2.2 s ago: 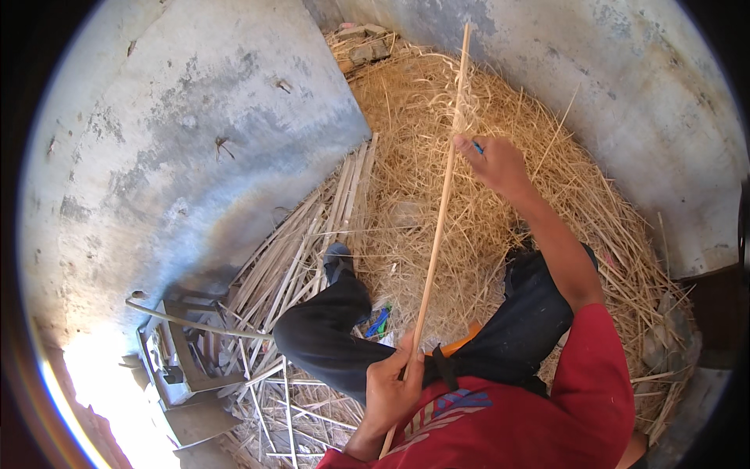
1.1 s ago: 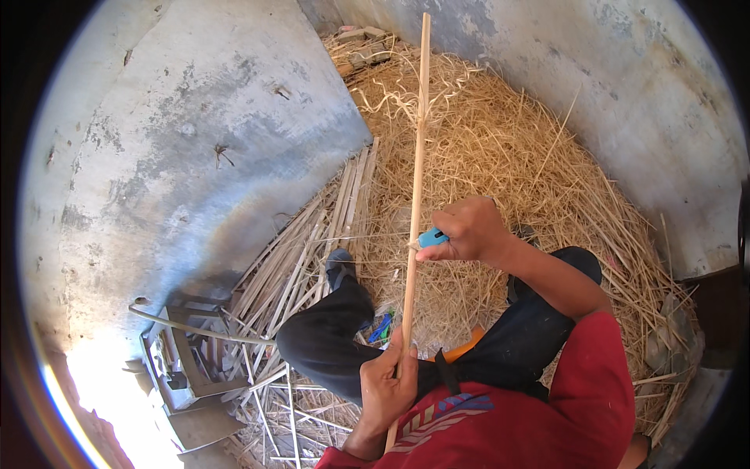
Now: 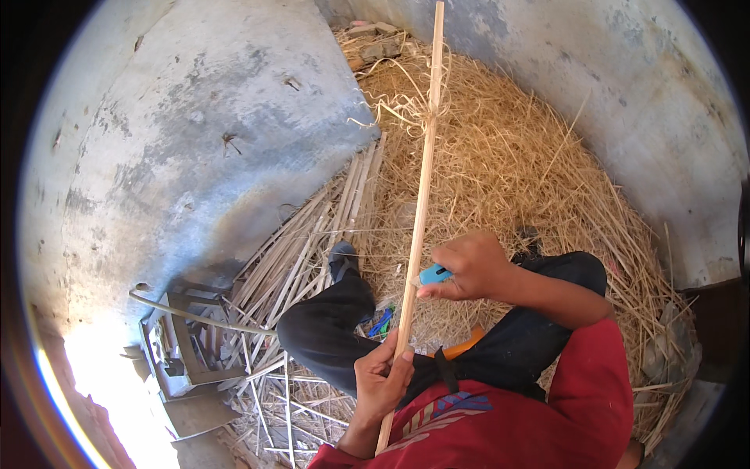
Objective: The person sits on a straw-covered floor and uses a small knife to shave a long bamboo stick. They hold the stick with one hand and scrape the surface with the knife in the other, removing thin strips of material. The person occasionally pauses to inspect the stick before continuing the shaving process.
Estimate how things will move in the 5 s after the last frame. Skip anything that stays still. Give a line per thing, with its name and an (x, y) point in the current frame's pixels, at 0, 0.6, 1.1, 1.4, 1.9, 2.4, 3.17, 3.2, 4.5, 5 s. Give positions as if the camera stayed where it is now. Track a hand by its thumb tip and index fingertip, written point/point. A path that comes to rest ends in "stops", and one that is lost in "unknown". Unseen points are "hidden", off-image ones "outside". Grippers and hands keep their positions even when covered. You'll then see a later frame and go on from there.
long bamboo stick: (416, 249) (428, 256) (416, 252) (430, 254) (414, 249) (416, 249) (437, 255) (440, 255) (425, 254) (432, 263)
blue utility knife: (436, 274) (453, 196) (430, 240) (454, 178) (432, 247) (432, 261) (466, 182) (471, 177) (456, 174) (469, 159)
left hand: (410, 351)/(403, 326) (425, 359)/(410, 330) (412, 349)/(401, 325) (418, 357)/(408, 332) (409, 352)/(402, 328) (411, 349)/(407, 327) (419, 357)/(419, 334) (419, 356)/(419, 334) (410, 354)/(413, 337) (416, 360)/(417, 339)
right hand: (419, 295)/(453, 268) (433, 215)/(466, 214) (416, 256)/(454, 235) (441, 188)/(474, 190) (421, 263)/(457, 241) (418, 276)/(455, 252) (445, 199)/(472, 201) (446, 197)/(473, 199) (435, 189)/(468, 190) (450, 164)/(479, 173)

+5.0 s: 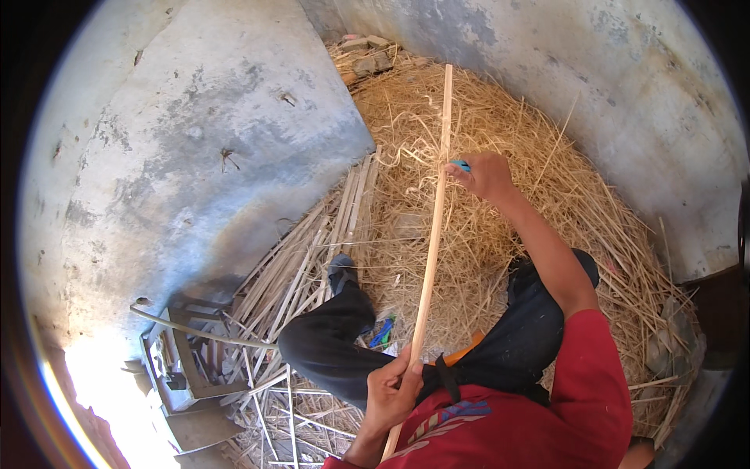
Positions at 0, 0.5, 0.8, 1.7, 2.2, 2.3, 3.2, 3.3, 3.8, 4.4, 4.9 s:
long bamboo stick: (430, 270) (428, 266) (428, 260) (449, 249) (417, 247) (397, 252) (267, 213) (267, 189) (300, 145) (304, 138) (325, 149)
blue utility knife: (462, 166) hidden hidden (544, 355) (544, 355) (544, 355) (544, 355) hidden hidden hidden hidden
machete with wooden handle: hidden hidden hidden (586, 355) (582, 354) (582, 353) (587, 355) (587, 354) (614, 242) (375, 173) (394, 225)
left hand: (418, 365)/(418, 344) (416, 359)/(415, 337) (411, 355)/(410, 333) (431, 328)/(427, 306) (399, 317)/(391, 295) (373, 316)/(367, 294) (141, 142)/(183, 181) (151, 120)/(194, 158) (237, 84)/(270, 119) (223, 68)/(263, 95) (244, 59)/(283, 88)
right hand: (444, 173)/(473, 181) (458, 162)/(477, 188) (501, 163)/(508, 189) (558, 360)/(563, 365) (551, 380)/(559, 386) (551, 379)/(558, 385) (569, 374)/(567, 380) (573, 370)/(569, 376) (578, 300)/(587, 294) (388, 264)/(395, 259) (398, 275)/(402, 275)

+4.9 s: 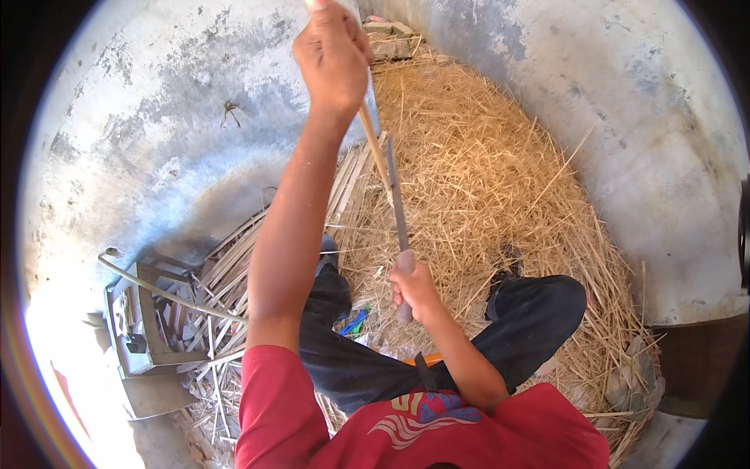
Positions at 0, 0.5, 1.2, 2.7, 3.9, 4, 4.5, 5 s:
long bamboo stick: (366, 121) (403, 136) (369, 130) (331, 119) (364, 128) (372, 120) (357, 100) (342, 117)
machete with wooden handle: (400, 217) (474, 169) (389, 178) (420, 234) (397, 192) (396, 190) (392, 174) (365, 185)
left hand: outside/(335, 41) outside/(403, 39) (304, 2)/(329, 54) (255, 23)/(289, 59) (313, 4)/(331, 45) outside/(344, 34) (296, 3)/(331, 38) (282, 13)/(306, 54)
right hand: (392, 269)/(397, 270) (416, 258)/(423, 250) (387, 269)/(391, 265) (408, 282)/(413, 281) (387, 261)/(391, 256) (395, 274)/(398, 271) (379, 259)/(382, 256) (361, 258)/(367, 256)

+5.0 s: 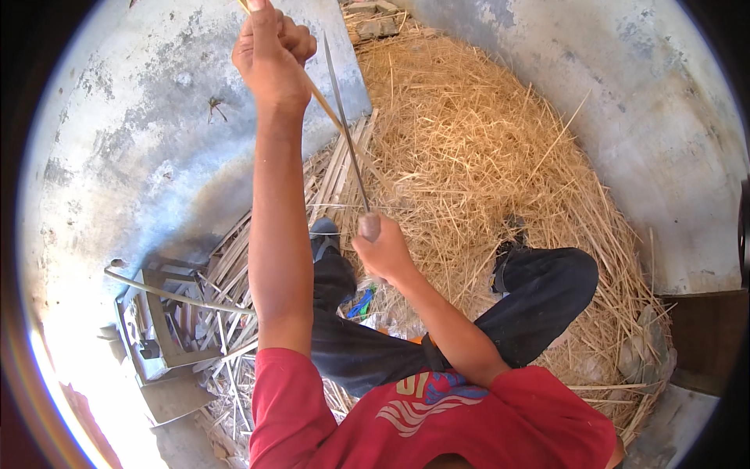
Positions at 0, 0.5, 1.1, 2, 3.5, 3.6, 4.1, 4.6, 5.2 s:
long bamboo stick: (316, 94) (388, 95) (360, 73) (305, 95) (346, 138) (351, 136) (356, 125) (356, 118) (341, 112)
machete with wooden handle: (354, 162) (403, 216) (378, 170) (394, 199) (369, 192) (352, 173) (353, 172) (377, 196) (337, 157)
left hand: (243, 1)/(273, 36) outside/(355, 23) outside/(319, 17) (225, 45)/(268, 69) (250, 46)/(283, 74) (260, 40)/(290, 68) (266, 40)/(299, 53) (279, 27)/(313, 49) (262, 30)/(291, 58)
right hand: (358, 237)/(363, 234) (394, 263)/(398, 263) (362, 244)/(368, 245) (386, 263)/(390, 263) (366, 255)/(369, 252) (354, 250)/(359, 246) (349, 248)/(355, 246) (363, 246)/(369, 246) (341, 238)/(342, 234)

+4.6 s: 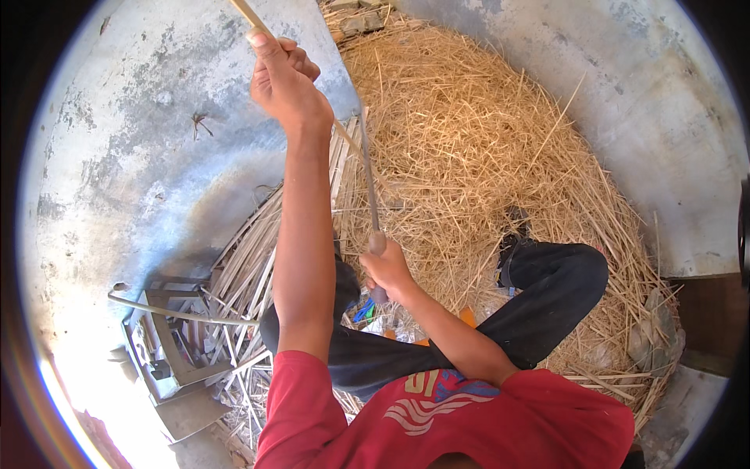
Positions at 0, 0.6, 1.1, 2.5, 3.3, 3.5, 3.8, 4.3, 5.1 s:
long bamboo stick: (340, 128) (324, 122) (304, 112) (289, 124) (282, 125) (253, 146) (207, 149) (386, 117) (428, 140)
blue utility knife: hidden hidden hidden hidden hidden hidden hidden (528, 339) (519, 323)
machete with wooden handle: (373, 202) (328, 165) (367, 198) (406, 245) (422, 260) (478, 220) (663, 229) (650, 342) (644, 345)
left hand: (245, 38)/(287, 56) (228, 43)/(264, 69) (211, 57)/(257, 84) (197, 75)/(242, 83) (198, 84)/(241, 98) (164, 123)/(207, 130) unknown
right hand: (362, 255)/(368, 254) (339, 249)/(339, 245) (369, 259)/(369, 256) (401, 267)/(400, 266) (421, 285)/(422, 285) (463, 262)/(467, 259) (594, 233)/(598, 235) (598, 309)/(589, 316) (511, 318)/(519, 312)

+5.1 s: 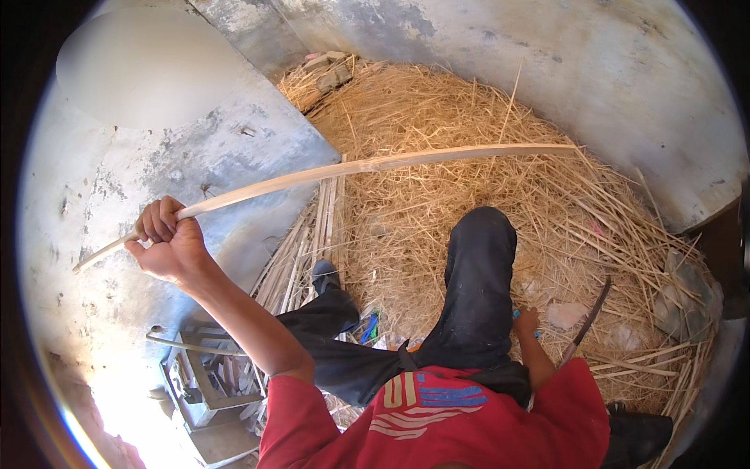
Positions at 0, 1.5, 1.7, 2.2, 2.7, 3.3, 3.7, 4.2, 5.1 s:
long bamboo stick: (328, 171) (217, 96) (236, 90) (317, 135) (374, 184) (370, 210) (369, 225) (348, 220) (356, 214)
blue utility knife: (524, 321) (326, 140) (372, 157) (405, 161) (407, 167) (409, 174) (423, 155) (506, 124) (363, 201)
left hand: (124, 241)/(146, 238) (209, 107)/(236, 148) (219, 106)/(251, 138) (197, 238)/(219, 233) (303, 292)/(328, 294) (354, 239)/(358, 259) (356, 254)/(360, 274) (346, 237)/(357, 245) (356, 227)/(364, 223)
right hand: (516, 318)/(523, 311) (309, 141)/(318, 126) (351, 170)/(357, 152) (402, 132)/(395, 130) (399, 146)/(394, 159) (404, 145)/(394, 153) (415, 125)/(418, 138) (492, 101)/(499, 109) (359, 216)/(384, 205)

